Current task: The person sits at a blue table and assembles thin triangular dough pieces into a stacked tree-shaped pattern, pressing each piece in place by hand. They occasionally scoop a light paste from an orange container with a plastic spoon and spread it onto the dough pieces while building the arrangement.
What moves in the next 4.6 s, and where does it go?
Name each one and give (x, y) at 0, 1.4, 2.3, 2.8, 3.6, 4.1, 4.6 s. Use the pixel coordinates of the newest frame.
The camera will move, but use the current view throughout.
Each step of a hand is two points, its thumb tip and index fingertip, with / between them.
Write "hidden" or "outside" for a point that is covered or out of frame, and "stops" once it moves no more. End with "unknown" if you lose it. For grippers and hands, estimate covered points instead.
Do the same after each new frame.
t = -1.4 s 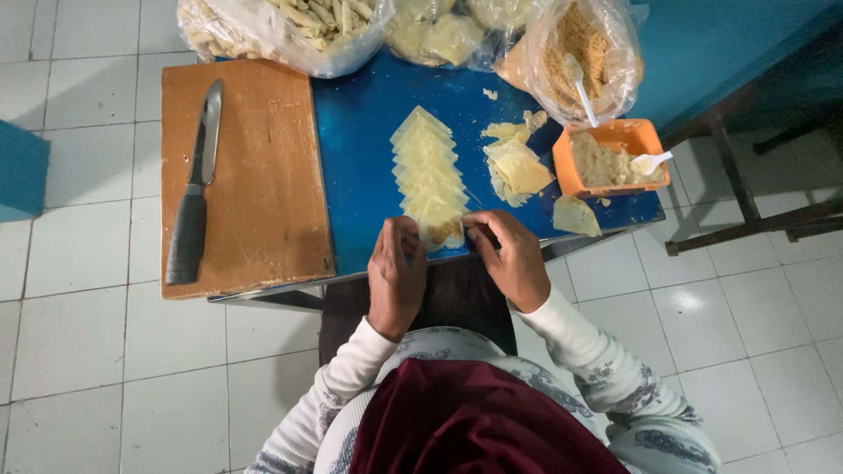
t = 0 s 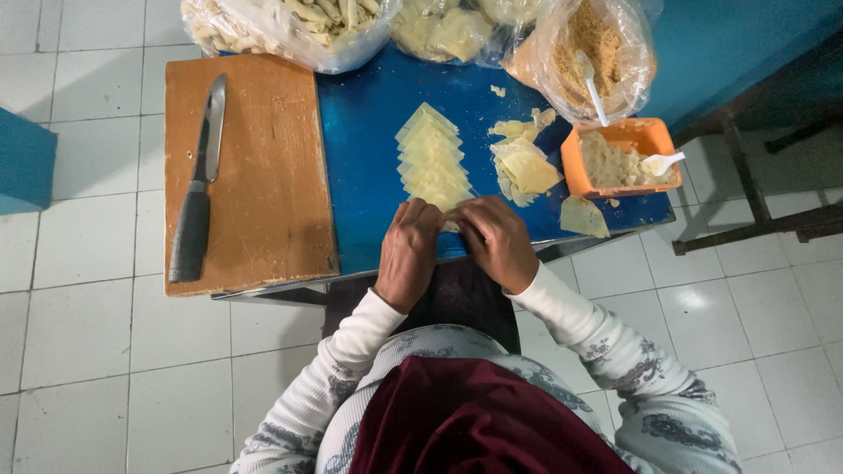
thin yellow dough wrapper: (448, 222) (449, 216) (443, 205) (436, 188) (469, 184) (478, 69) hidden
left hand: (437, 223)/(439, 222) (436, 227)/(439, 215) (430, 213)/(434, 200) (438, 246)/(441, 218) (447, 247)/(447, 218) (451, 249)/(452, 221) (454, 255)/(452, 220)
right hand: (461, 222)/(457, 214) (455, 225)/(457, 206) (460, 212)/(451, 192) (471, 198)/(444, 179) (476, 188)/(473, 175) (472, 57)/(463, 42) unknown

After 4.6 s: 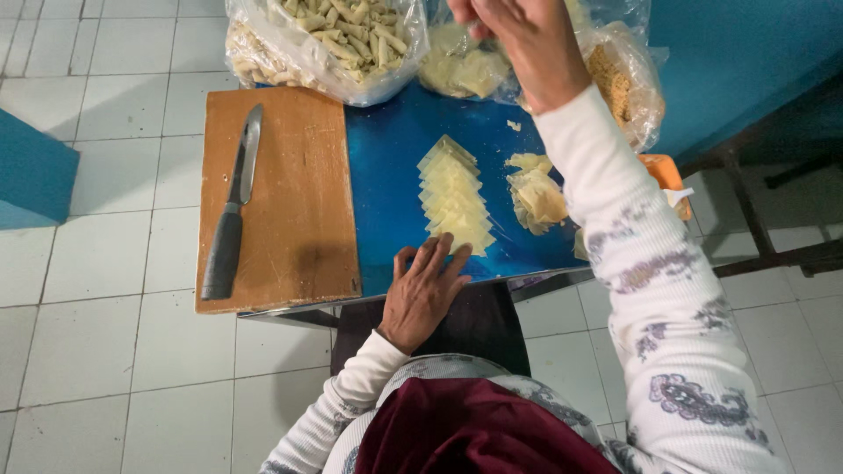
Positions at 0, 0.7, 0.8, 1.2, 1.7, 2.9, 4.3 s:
white plastic filling spoon: (600, 122) (595, 120) (596, 117) (610, 134) (616, 129) (466, 245) (602, 116)
left hand: (467, 281)/(466, 246) (463, 280)/(461, 243) (464, 281)/(461, 243) (463, 285)/(459, 246) (457, 287)/(458, 246) (429, 242)/(420, 238) (430, 234)/(425, 235)

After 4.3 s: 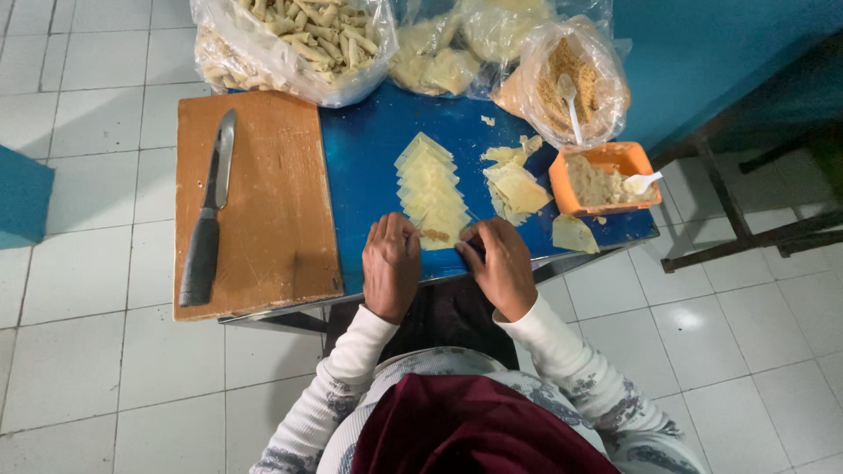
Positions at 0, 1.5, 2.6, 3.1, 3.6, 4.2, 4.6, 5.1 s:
thin yellow dough wrapper: (439, 234) (443, 239) (440, 238) (438, 235) (440, 226) (435, 209) (433, 203) (451, 176)
left hand: (413, 231)/(407, 233) (440, 257)/(434, 239) (428, 231)/(430, 232) (426, 226)/(428, 225) (434, 226)/(428, 222) (440, 263)/(436, 233) (448, 268)/(441, 232) (451, 270)/(448, 232)
right hand: (459, 245)/(469, 235) (460, 248)/(459, 239) (445, 240)/(445, 232) (443, 237)/(447, 228) (447, 231)/(447, 221) (463, 221)/(442, 193) (441, 210)/(429, 185) (461, 179)/(449, 169)

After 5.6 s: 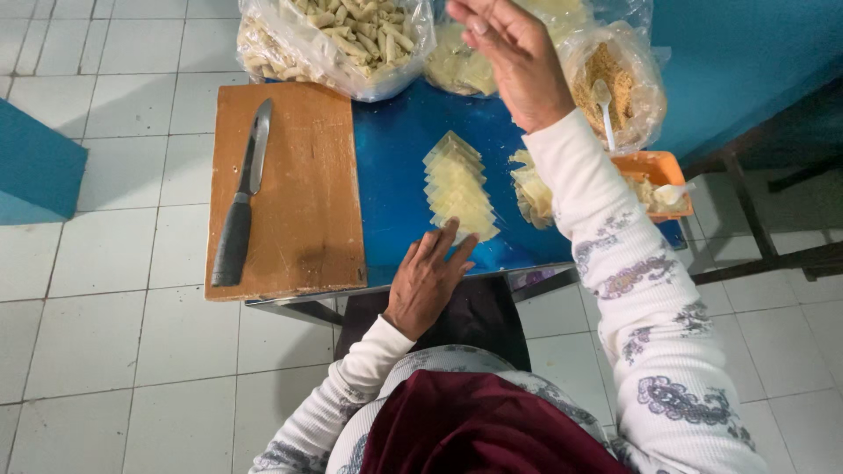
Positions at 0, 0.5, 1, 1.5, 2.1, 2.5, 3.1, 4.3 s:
white plastic filling spoon: (606, 113) (602, 110) (641, 94) (630, 106) (619, 117) (612, 113) (495, 208) (615, 104)
left hand: (469, 268)/(475, 233) (465, 269)/(472, 237) (464, 269)/(470, 238) (462, 269)/(469, 239) (461, 268)/(468, 238) (462, 266)/(467, 238) (442, 238)/(426, 231) (444, 239)/(438, 220)
right hand: (479, 21)/outside (608, 134)/(621, 123) (652, 125)/(654, 111) (649, 136)/(647, 123) (640, 139)/(638, 125) (631, 131)/(628, 118) (531, 220)/(520, 212) (630, 131)/(628, 121)

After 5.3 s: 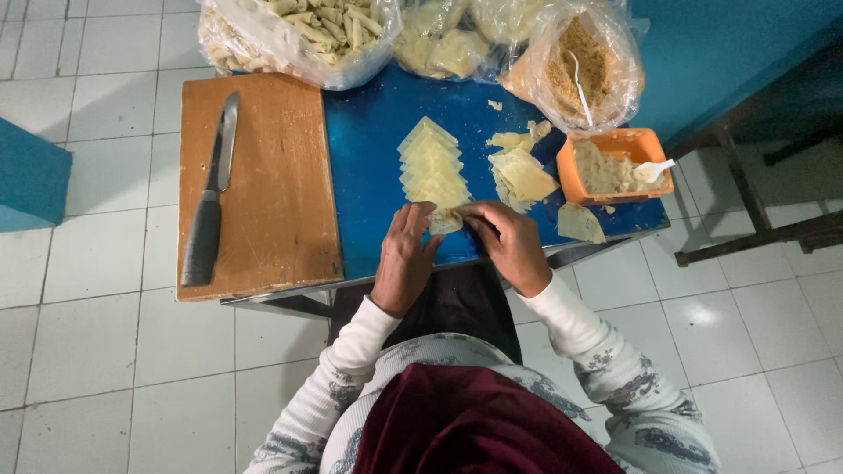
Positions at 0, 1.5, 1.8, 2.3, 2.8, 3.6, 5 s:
thin yellow dough wrapper: (445, 219) (445, 211) (443, 207) (437, 202) (439, 173) (459, 152) hidden
left hand: (440, 241)/(434, 208) (437, 210)/(434, 205) (442, 213)/(444, 202) (430, 226)/(429, 209) (450, 241)/(444, 207) (458, 243)/(456, 208) (448, 239)/(452, 208)
right hand: (472, 220)/(467, 208) (449, 212)/(450, 204) (451, 205)/(453, 197) (461, 215)/(447, 196) (463, 181)/(434, 146) (461, 157)/(456, 112) (610, 102)/(610, 94)

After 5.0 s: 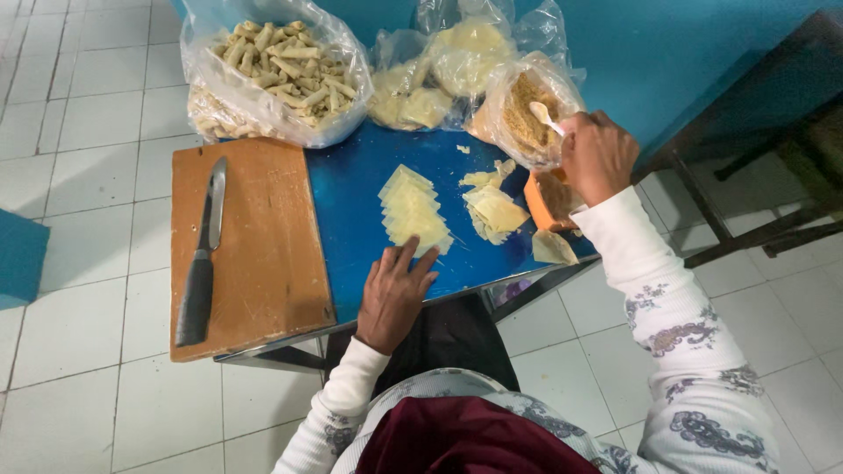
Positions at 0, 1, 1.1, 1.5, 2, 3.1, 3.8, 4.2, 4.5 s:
white plastic filling spoon: (551, 122) (556, 132) (557, 132) (555, 128) (446, 223) (445, 241) (536, 132) stops
left hand: (434, 275)/(435, 246) (434, 275)/(435, 247) (433, 276)/(435, 247) (432, 274)/(433, 251) (406, 253)/(387, 244) (406, 250)/(400, 241) (407, 244)/(403, 233) stops
right hand: (567, 138)/(565, 131) (582, 138)/(575, 130) (581, 140)/(574, 131) (582, 135)/(574, 127) (479, 222)/(467, 219) (489, 251)/(471, 238) (472, 219)/(469, 211) (454, 238)/(459, 230) (451, 236)/(457, 230)

